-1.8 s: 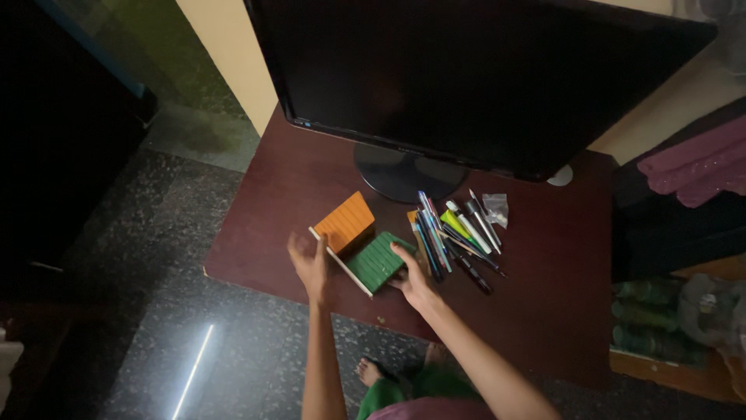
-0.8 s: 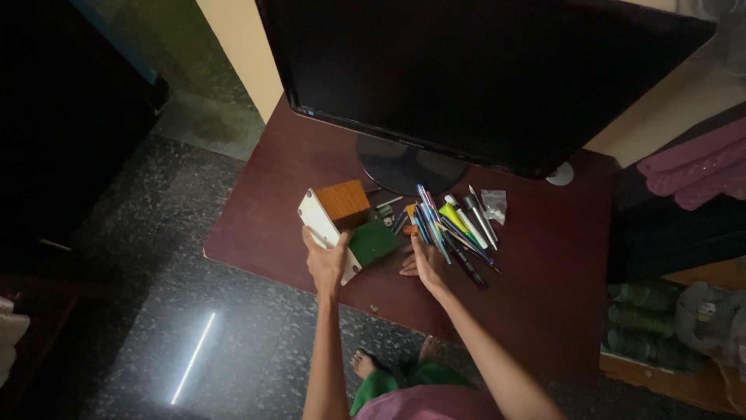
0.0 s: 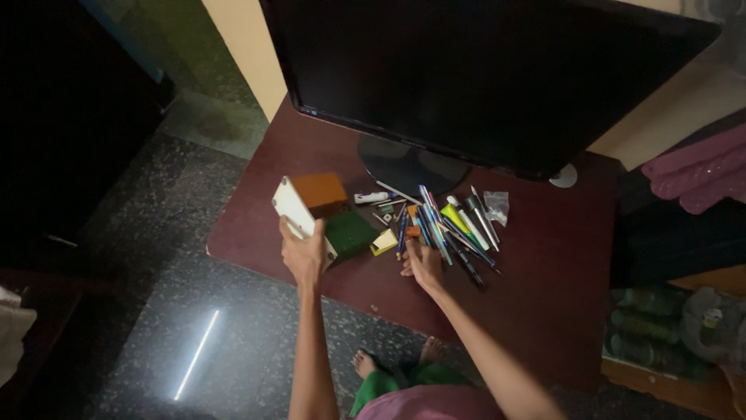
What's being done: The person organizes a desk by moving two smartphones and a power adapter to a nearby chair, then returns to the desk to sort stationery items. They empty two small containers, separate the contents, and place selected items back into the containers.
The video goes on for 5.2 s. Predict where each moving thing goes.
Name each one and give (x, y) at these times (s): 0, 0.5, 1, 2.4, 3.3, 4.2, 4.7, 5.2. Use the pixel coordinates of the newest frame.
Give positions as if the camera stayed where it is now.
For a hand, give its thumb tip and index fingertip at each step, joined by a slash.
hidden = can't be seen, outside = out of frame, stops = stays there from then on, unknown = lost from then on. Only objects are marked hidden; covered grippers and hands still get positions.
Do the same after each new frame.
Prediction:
orange and green pen holder: (325, 217) (314, 216) (311, 216) (295, 224) (296, 270) (319, 256) (324, 246) (324, 245)
small blue and white card: hidden hidden (364, 245) (358, 245) (354, 243) (361, 245) (324, 205) (324, 209)
left hand: (323, 221)/(281, 216) (330, 231)/(286, 207) (321, 223)/(281, 201) (272, 236)/(275, 224) (282, 271)/(312, 248) (285, 261)/(316, 241) (300, 261)/(321, 256) (300, 258)/(323, 252)
right hand: (410, 241)/(405, 257) (409, 242)/(406, 256) (408, 243)/(407, 254) (364, 244)/(363, 234) (356, 251)/(346, 232) (357, 249)/(350, 224) (329, 215)/(325, 208) (333, 219)/(330, 211)

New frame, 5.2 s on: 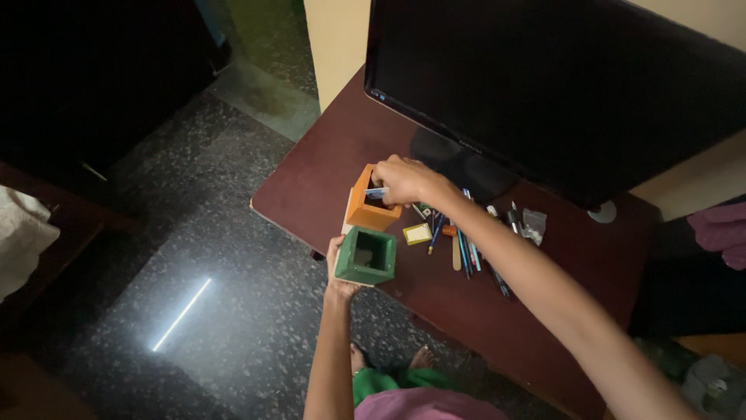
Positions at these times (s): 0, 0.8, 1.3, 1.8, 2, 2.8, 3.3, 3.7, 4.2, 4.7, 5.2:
orange and green pen holder: (368, 228) (347, 224) (373, 236) (378, 239) (381, 247) (383, 233) stops
small white stapler: hidden hidden hidden hidden hidden (415, 195) (421, 179) (376, 184) (371, 199) hidden hidden
left hand: (343, 236)/(366, 234) (331, 231)/(359, 225) (346, 223)/(365, 218) (345, 211)/(341, 200) (351, 215)/(344, 208) (350, 203)/(341, 198) (351, 201)/(341, 197) (346, 199)/(341, 194) (353, 198)/(348, 194) stops
right hand: (391, 202)/(388, 194) (370, 184)/(367, 174) (398, 188)/(393, 182) (377, 188)/(373, 194) (373, 201)/(365, 204) (433, 201)/(426, 195) (429, 178)/(427, 171) (380, 186)/(378, 179) (368, 202)/(362, 192) (378, 209)/(378, 208) (379, 208)/(377, 207)

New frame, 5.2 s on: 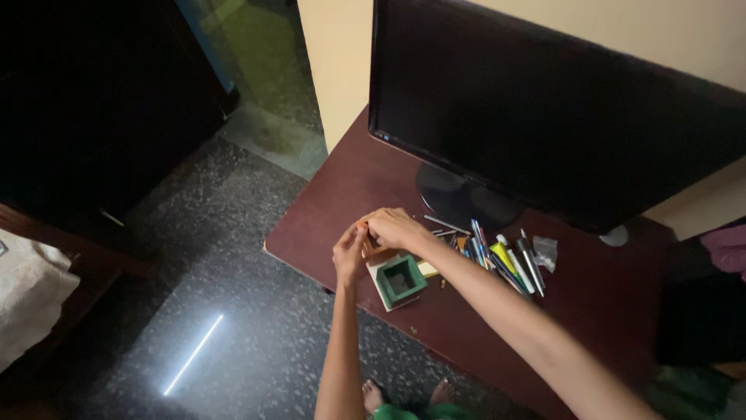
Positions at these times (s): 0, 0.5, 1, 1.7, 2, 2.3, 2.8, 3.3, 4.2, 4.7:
small yellow box: (428, 268) (428, 268) (428, 268) (428, 268) (427, 268) (425, 268) (405, 216) (382, 221) (390, 224) hidden
right hand: (385, 238)/(382, 237) (386, 239)/(378, 241) (454, 227)/(446, 223) (451, 273)/(440, 265) (427, 275)/(413, 265) (434, 273)/(422, 261) (405, 216)/(403, 210) (381, 226)/(383, 218) (390, 241)/(398, 185) (386, 228)/(392, 201)

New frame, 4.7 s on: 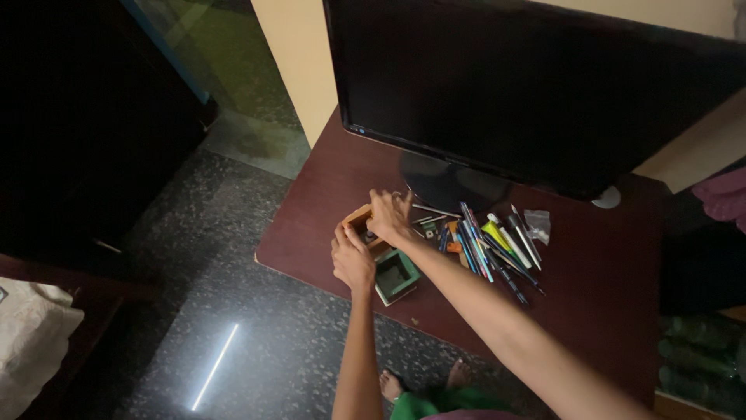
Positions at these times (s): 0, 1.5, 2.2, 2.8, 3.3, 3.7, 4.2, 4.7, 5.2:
yellow-green glue tube: (495, 236) (495, 236) (492, 235) (487, 226) (466, 179) (375, 204) (368, 229) (379, 227) (380, 225)
white marker with black band: (511, 240) (511, 240) (511, 240) (511, 240) (511, 240) (511, 240) (511, 240) (511, 240) (500, 225)
right hand: (372, 222)/(374, 195) (415, 220)/(413, 200) (489, 247)/(490, 231) (480, 231)/(486, 218) (469, 184)/(465, 172) (380, 198)/(369, 186) (371, 234)/(354, 220) (371, 238)/(364, 221) (486, 213)/(479, 204)

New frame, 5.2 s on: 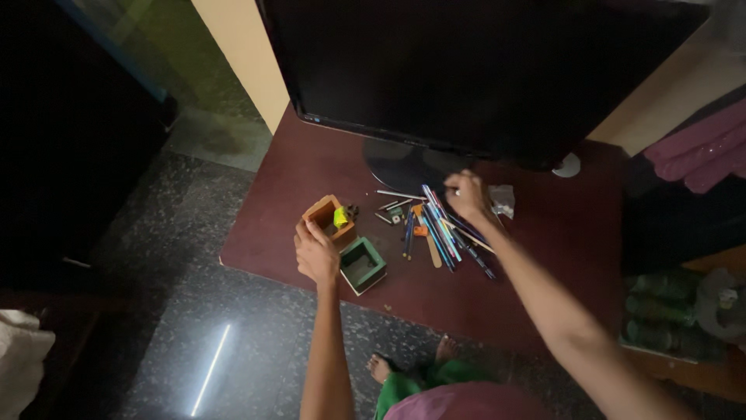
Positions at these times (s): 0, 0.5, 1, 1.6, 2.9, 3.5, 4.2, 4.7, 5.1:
white marker with black band: (465, 202) (456, 190) (347, 170) (326, 218) (331, 209) stops
thick dark marker with grey cap: (487, 214) (487, 214) (487, 214) (487, 214) (473, 202) (379, 172) (311, 212) (319, 223) (326, 228)
right hand: (452, 191)/(445, 183) (455, 196)/(459, 188) (360, 154)/(357, 139) (328, 223)/(326, 212) (468, 204)/(472, 187) (379, 181)/(377, 160) (313, 221)/(307, 204) (323, 229)/(317, 213) (338, 233)/(315, 210)

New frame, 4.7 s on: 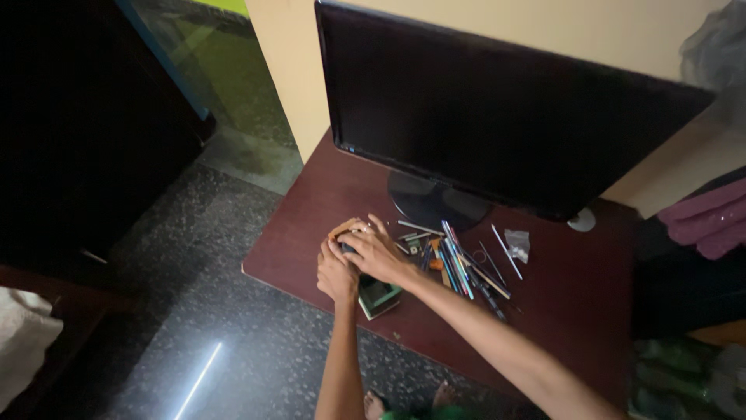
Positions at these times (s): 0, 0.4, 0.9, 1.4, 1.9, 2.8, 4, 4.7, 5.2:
slim black marker: (491, 300) (491, 300) (491, 300) (491, 300) (491, 300) (497, 294) (358, 231) hidden hidden
left hand: (334, 242)/(330, 238) (335, 244)/(331, 241) (356, 249)/(333, 240) (354, 237)/(355, 225) (359, 236)/(358, 228) (325, 259)/(315, 239) (347, 258)/(334, 242) (350, 263)/(344, 237) (441, 295)/(446, 283)
right hand: (344, 255)/(340, 239) (359, 261)/(340, 236) (381, 253)/(377, 241) (449, 232)/(445, 228) (478, 241)/(474, 237) (467, 283)/(473, 279) (358, 236)/(353, 225) (464, 249)/(459, 248) (481, 255)/(475, 254)

